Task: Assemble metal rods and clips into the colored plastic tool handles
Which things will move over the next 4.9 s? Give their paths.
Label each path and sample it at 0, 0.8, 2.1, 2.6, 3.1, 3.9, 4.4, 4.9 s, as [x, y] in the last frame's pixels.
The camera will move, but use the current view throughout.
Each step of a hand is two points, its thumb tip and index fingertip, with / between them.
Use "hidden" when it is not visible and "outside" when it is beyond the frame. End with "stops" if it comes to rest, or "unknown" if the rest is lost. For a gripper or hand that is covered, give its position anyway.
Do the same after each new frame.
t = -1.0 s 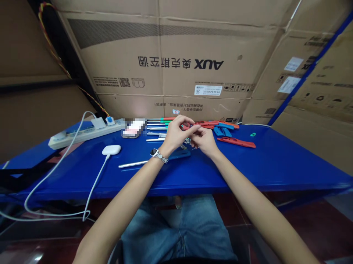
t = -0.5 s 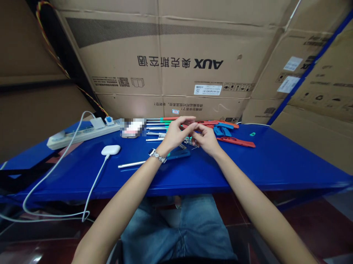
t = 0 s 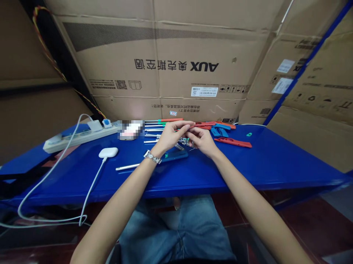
blue handle with metal rod: [173, 157] [173, 157] [173, 157] [173, 157] [173, 157] [173, 157] [173, 157] [181, 156]
left hand: [193, 126]/[194, 124] [196, 128]/[191, 127] [197, 129]/[190, 128] [189, 127]/[192, 128] [195, 129]/[194, 130] [185, 154]/[184, 155] [183, 152]/[183, 156] [186, 159]/[183, 155]
right hand: [185, 133]/[187, 135] [180, 135]/[185, 133] [181, 137]/[187, 138] [184, 134]/[184, 134] [182, 136]/[192, 135] [183, 135]/[187, 125] [190, 128]/[187, 128] [193, 124]/[189, 131]

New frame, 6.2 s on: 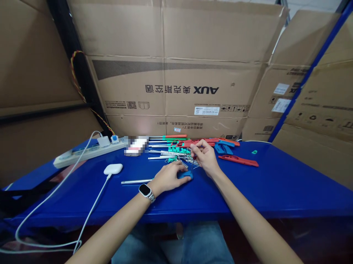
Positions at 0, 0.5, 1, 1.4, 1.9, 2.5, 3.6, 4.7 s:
small red igniter with wire: [192, 152] [195, 152] [195, 151] [209, 166] [210, 172] stops
blue handle with metal rod: [185, 175] [184, 175] [184, 175] [185, 174] [185, 175] [183, 149] [169, 140] [181, 140]
red handle shell with trigger guard: [238, 161] [238, 161] [238, 161] [238, 161] [238, 161] [238, 161] [238, 161] [210, 155]
red handle shell cover: [238, 159] [238, 159] [238, 159] [238, 159] [238, 159] [238, 159] [238, 159] [211, 154]
left hand: [191, 178]/[188, 174] [191, 178]/[188, 173] [190, 178]/[188, 173] [190, 178]/[187, 173] [190, 180]/[189, 173] [182, 153]/[186, 142] [192, 146]/[193, 145] [204, 156]/[206, 150]
right hand: [191, 144]/[195, 149] [191, 146]/[199, 149] [189, 148]/[197, 151] [203, 146]/[203, 156] [207, 161]/[210, 160] [191, 145]/[190, 145] [212, 149]/[207, 144] [211, 159]/[205, 150]

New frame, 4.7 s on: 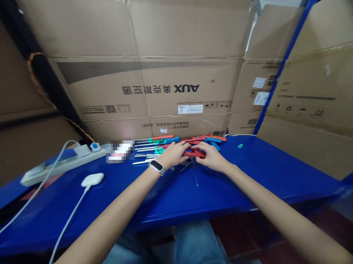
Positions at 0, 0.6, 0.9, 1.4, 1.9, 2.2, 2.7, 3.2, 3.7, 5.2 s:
red handle shell with trigger guard: [194, 155] [161, 174] [162, 177] [162, 177] [165, 178] stops
red handle shell cover: [194, 153] [159, 170] [157, 159] [155, 159] [158, 159] [170, 147] [166, 148] [173, 150] stops
metal rod with wired assembly: hidden [128, 166] [128, 166] [128, 166] [128, 166] [128, 166] [128, 166] [143, 161] [137, 157] [122, 173]
left hand: [190, 156]/[191, 149] [162, 178]/[162, 169] [156, 161]/[161, 159] [146, 153]/[147, 157] [143, 154]/[145, 157] [154, 167]/[153, 170] [149, 164]/[152, 165] [151, 155]/[152, 155] [155, 147]/[157, 146] [148, 168]/[154, 168]
right hand: [197, 158]/[190, 150] [167, 171]/[162, 169] [165, 159]/[162, 160] [168, 167]/[171, 162] [171, 165]/[171, 162] [175, 150]/[178, 150] [172, 149]/[172, 148] [171, 158]/[170, 157] [171, 156]/[169, 154] [168, 165]/[172, 168]

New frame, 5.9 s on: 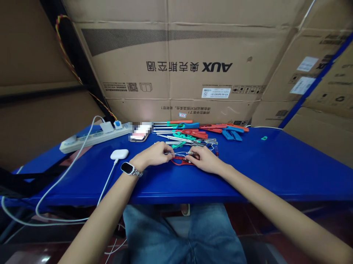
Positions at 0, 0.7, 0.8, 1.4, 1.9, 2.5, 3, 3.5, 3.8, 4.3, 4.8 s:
red handle shell with trigger guard: [184, 161] [188, 161] [188, 161] [188, 162] [192, 162] [192, 163] [189, 161] [190, 161] [190, 161] [188, 161] [183, 162]
metal rod with wired assembly: [176, 154] [146, 159] [146, 159] [145, 159] [151, 158] [153, 157] [150, 160] [148, 162] [148, 163] [167, 159] [139, 164]
left hand: [171, 157]/[174, 160] [186, 162]/[188, 162] [185, 161]/[187, 162] [184, 162]/[185, 165] [183, 167]/[187, 167] [190, 167]/[190, 156] [189, 165]/[188, 159] [189, 165]/[191, 159] [189, 165]/[190, 159] [180, 160]/[180, 156] [177, 158]/[178, 161]
right hand: [186, 157]/[193, 161] [187, 157]/[192, 160] [187, 156]/[192, 160] [186, 155]/[189, 159] [190, 150]/[194, 158] [193, 150]/[194, 156] [191, 154]/[193, 159] [191, 154]/[192, 158] [195, 154]/[192, 156] [195, 155]/[193, 157] [182, 158]/[181, 160]

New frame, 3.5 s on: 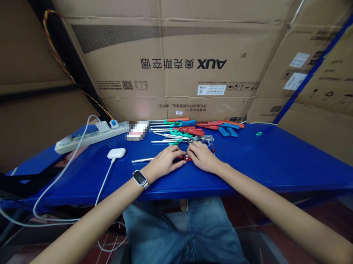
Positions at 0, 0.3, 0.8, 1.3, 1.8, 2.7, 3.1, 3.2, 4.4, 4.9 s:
metal rod with wired assembly: [146, 160] [145, 161] [164, 157] [136, 162] [173, 156] [166, 155] stops
left hand: [186, 162]/[188, 156] [186, 162]/[187, 156] [177, 157]/[177, 153] [174, 155]/[175, 158] [169, 157]/[173, 159] [166, 155]/[173, 155] [167, 154]/[174, 154] [167, 155]/[173, 154] [169, 158]/[173, 156] [171, 143]/[174, 144]
right hand: [188, 151]/[188, 155] [192, 151]/[189, 153] [191, 152]/[190, 154] [179, 155]/[179, 157] [181, 154]/[179, 158] [183, 154]/[180, 156] [183, 154]/[180, 156] [183, 154]/[180, 157] [185, 148]/[182, 150] [183, 141]/[182, 143]

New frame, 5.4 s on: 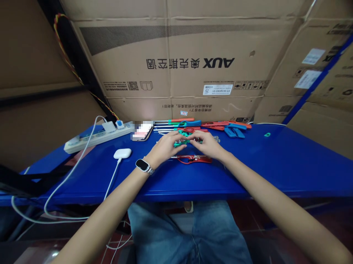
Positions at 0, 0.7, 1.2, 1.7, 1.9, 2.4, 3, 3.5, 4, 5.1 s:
red handle shell with trigger guard: [194, 159] [194, 159] [194, 159] [191, 160] [191, 159] [193, 160] [192, 160] [191, 162] [186, 161] [190, 152]
metal rod with wired assembly: [173, 158] [173, 158] [173, 158] [173, 158] [173, 158] [173, 158] [173, 158] [145, 165] hidden hidden
green plastic trigger clip: [186, 139] [186, 140] [187, 145] [182, 155] [183, 156] [186, 157] [188, 157] [189, 159] [191, 160] [182, 157]
left hand: [185, 145]/[186, 142] [186, 144]/[187, 137] [186, 146]/[184, 147] [182, 153]/[180, 154] [181, 153]/[179, 155] [183, 154]/[182, 156] [185, 154]/[184, 157] [185, 156]/[184, 159] [183, 164]/[184, 164] [180, 163]/[178, 164]
right hand: [190, 140]/[186, 140] [186, 143]/[185, 141] [186, 143]/[185, 141] [193, 154]/[191, 150] [194, 157]/[190, 151] [194, 156]/[187, 156] [195, 157]/[186, 156] [191, 157]/[192, 155] [189, 159]/[188, 160] [203, 153]/[199, 155]

